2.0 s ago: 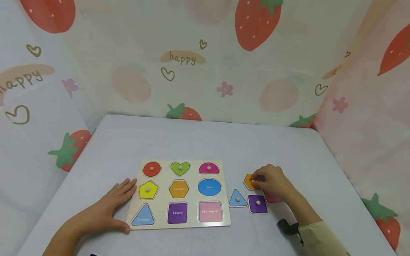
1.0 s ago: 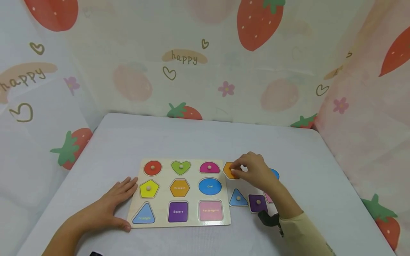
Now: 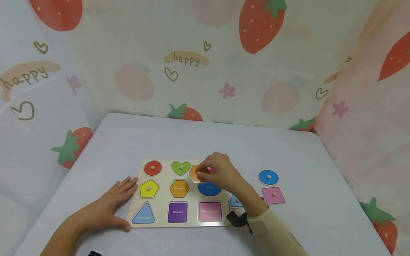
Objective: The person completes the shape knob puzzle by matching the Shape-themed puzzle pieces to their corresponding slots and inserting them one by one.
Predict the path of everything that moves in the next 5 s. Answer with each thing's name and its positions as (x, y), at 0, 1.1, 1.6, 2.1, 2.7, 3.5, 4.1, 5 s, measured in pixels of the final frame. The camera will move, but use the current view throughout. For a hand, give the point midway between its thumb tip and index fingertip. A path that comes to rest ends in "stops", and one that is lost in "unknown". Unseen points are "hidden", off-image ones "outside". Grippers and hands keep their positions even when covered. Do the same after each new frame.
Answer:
orange hexagon puzzle piece: (198, 174) (178, 185) stops
right hand: (195, 171) (177, 182) (176, 185) (177, 184) (177, 184) (201, 171) (240, 165) (262, 171)

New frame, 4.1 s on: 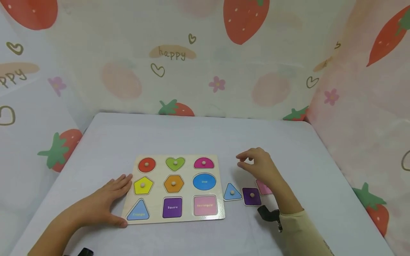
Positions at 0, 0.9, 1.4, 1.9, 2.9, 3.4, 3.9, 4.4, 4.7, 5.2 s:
blue oval puzzle piece: (261, 169) (262, 169) (262, 168) (262, 168) (261, 162) (257, 160) (248, 159) (233, 162) (224, 167) (210, 172)
right hand: (233, 159) (255, 163) (256, 165) (257, 165) (256, 160) (252, 157) (243, 157) (229, 160) (221, 164) (208, 169)

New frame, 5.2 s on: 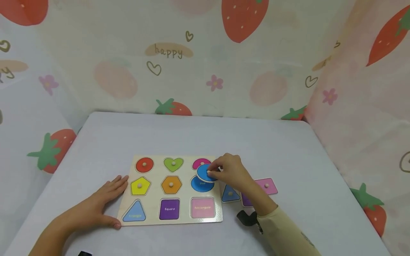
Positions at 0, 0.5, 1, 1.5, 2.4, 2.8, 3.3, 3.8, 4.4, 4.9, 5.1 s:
blue oval puzzle piece: (208, 173) (202, 179) (201, 181) stops
light blue triangle puzzle piece: (230, 193) (230, 193) (230, 193) (230, 193) (230, 193) (230, 193) (230, 194) (230, 194) (231, 190) (217, 181) (207, 181)
right hand: (205, 170) (199, 175) (198, 177) (199, 178) (213, 176) (223, 183) (225, 189) (225, 190) (225, 186) (213, 178) (204, 177)

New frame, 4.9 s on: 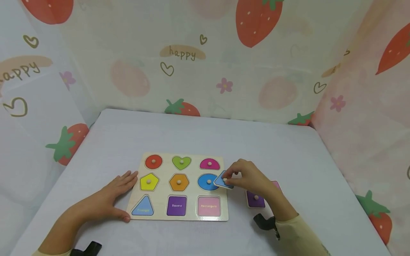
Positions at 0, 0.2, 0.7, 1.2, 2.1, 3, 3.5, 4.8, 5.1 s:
light blue triangle puzzle piece: (224, 181) (214, 180) (196, 178) (179, 182) (152, 193) (142, 207) (141, 207) (145, 205) (145, 205)
right hand: (220, 177) (211, 177) (194, 174) (177, 178) (152, 188) (144, 201) (143, 200) (182, 182) (198, 176)

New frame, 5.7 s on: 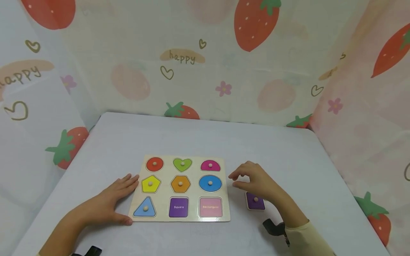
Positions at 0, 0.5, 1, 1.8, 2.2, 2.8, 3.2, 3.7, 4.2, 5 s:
purple square puzzle piece: (255, 201) (255, 201) (255, 202) (255, 202) (254, 201) (245, 194) (230, 191) (212, 189) (197, 193) (181, 204)
right hand: (227, 178) (245, 184) (247, 191) (247, 196) (247, 196) (237, 188) (224, 186) (208, 185) (194, 188) (178, 198)

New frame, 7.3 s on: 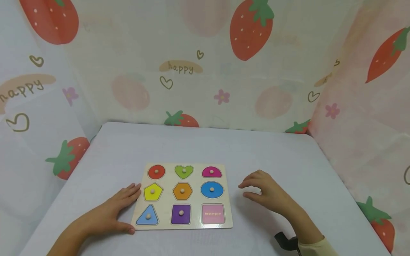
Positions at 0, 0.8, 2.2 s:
pink rectangle puzzle piece: (272, 198) (272, 198) (264, 194)
right hand: (237, 188) (261, 189) (258, 189)

